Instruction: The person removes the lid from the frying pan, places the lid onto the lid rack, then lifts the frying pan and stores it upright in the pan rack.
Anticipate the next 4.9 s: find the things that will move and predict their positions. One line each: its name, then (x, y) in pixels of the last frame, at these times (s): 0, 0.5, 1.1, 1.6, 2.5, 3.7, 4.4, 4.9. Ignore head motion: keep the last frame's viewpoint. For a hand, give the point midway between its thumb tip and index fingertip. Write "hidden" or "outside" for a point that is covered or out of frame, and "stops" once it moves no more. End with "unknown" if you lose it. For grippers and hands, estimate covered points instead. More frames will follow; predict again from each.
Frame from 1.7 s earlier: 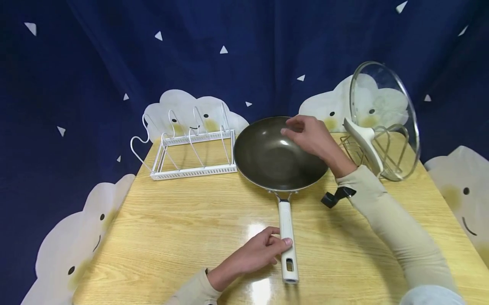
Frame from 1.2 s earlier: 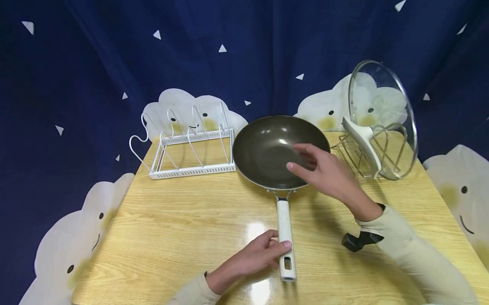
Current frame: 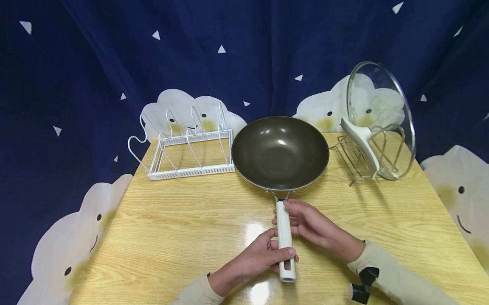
white frying pan with dark interior: (280, 155) (280, 155) (281, 155) (281, 155) (281, 155) (282, 154) (280, 143) (278, 136)
right hand: (283, 204) (276, 195) (274, 197) (274, 200) (275, 199) (274, 199) (274, 192) (271, 185)

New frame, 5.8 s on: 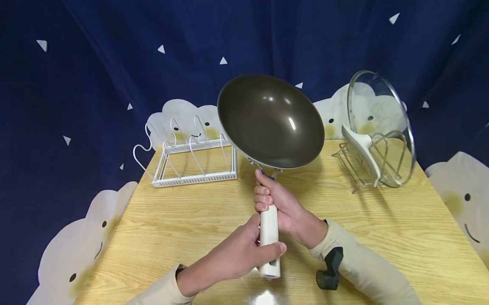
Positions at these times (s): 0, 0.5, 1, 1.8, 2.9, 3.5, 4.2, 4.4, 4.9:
white frying pan with dark interior: (270, 124) (265, 117) (261, 110) (249, 100) (238, 87) (223, 80) (200, 70) (196, 67) (188, 67)
left hand: (282, 240) (277, 234) (273, 231) (266, 221) (259, 207) (248, 203) (235, 200) (232, 200) (227, 196)
right hand: (263, 176) (261, 173) (258, 168) (251, 161) (242, 150) (230, 145) (213, 142) (210, 141) (203, 139)

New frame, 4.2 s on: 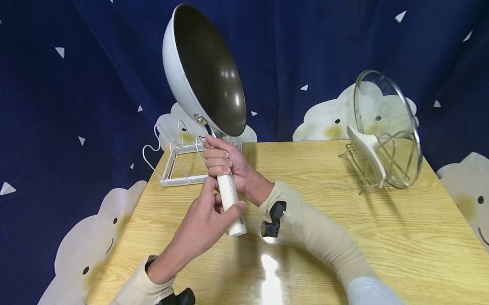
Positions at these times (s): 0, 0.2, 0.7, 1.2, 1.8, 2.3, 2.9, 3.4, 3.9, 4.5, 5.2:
white frying pan with dark interior: (204, 73) (200, 70) (193, 70) (187, 73) (191, 79) (194, 87) (197, 92) (200, 97) (203, 100) (203, 102) (206, 107)
left hand: (237, 199) (234, 198) (229, 194) (222, 196) (221, 197) (222, 198) (224, 201) (226, 200) (229, 202) (231, 203) (235, 204)
right hand: (216, 142) (213, 141) (207, 139) (200, 139) (201, 141) (202, 145) (204, 147) (207, 149) (209, 152) (211, 154) (215, 158)

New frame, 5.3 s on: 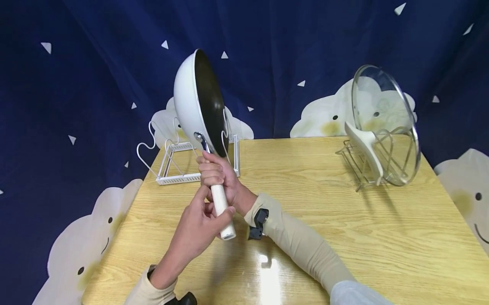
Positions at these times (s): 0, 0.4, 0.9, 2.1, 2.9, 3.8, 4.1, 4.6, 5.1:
white frying pan with dark interior: (200, 105) (201, 108) (203, 111) (207, 116) (209, 119) (211, 122) stops
left hand: (229, 205) (231, 206) (232, 209) (236, 209) (238, 210) (241, 214) stops
right hand: (210, 157) (211, 158) (213, 162) (217, 165) (218, 167) (221, 171) (222, 173) stops

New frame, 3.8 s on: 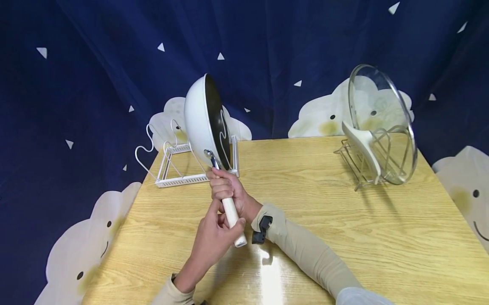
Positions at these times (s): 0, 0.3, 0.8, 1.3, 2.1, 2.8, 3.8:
right hand: (219, 173) (220, 174) (222, 176) (223, 177) (220, 179) (220, 181) (218, 183)

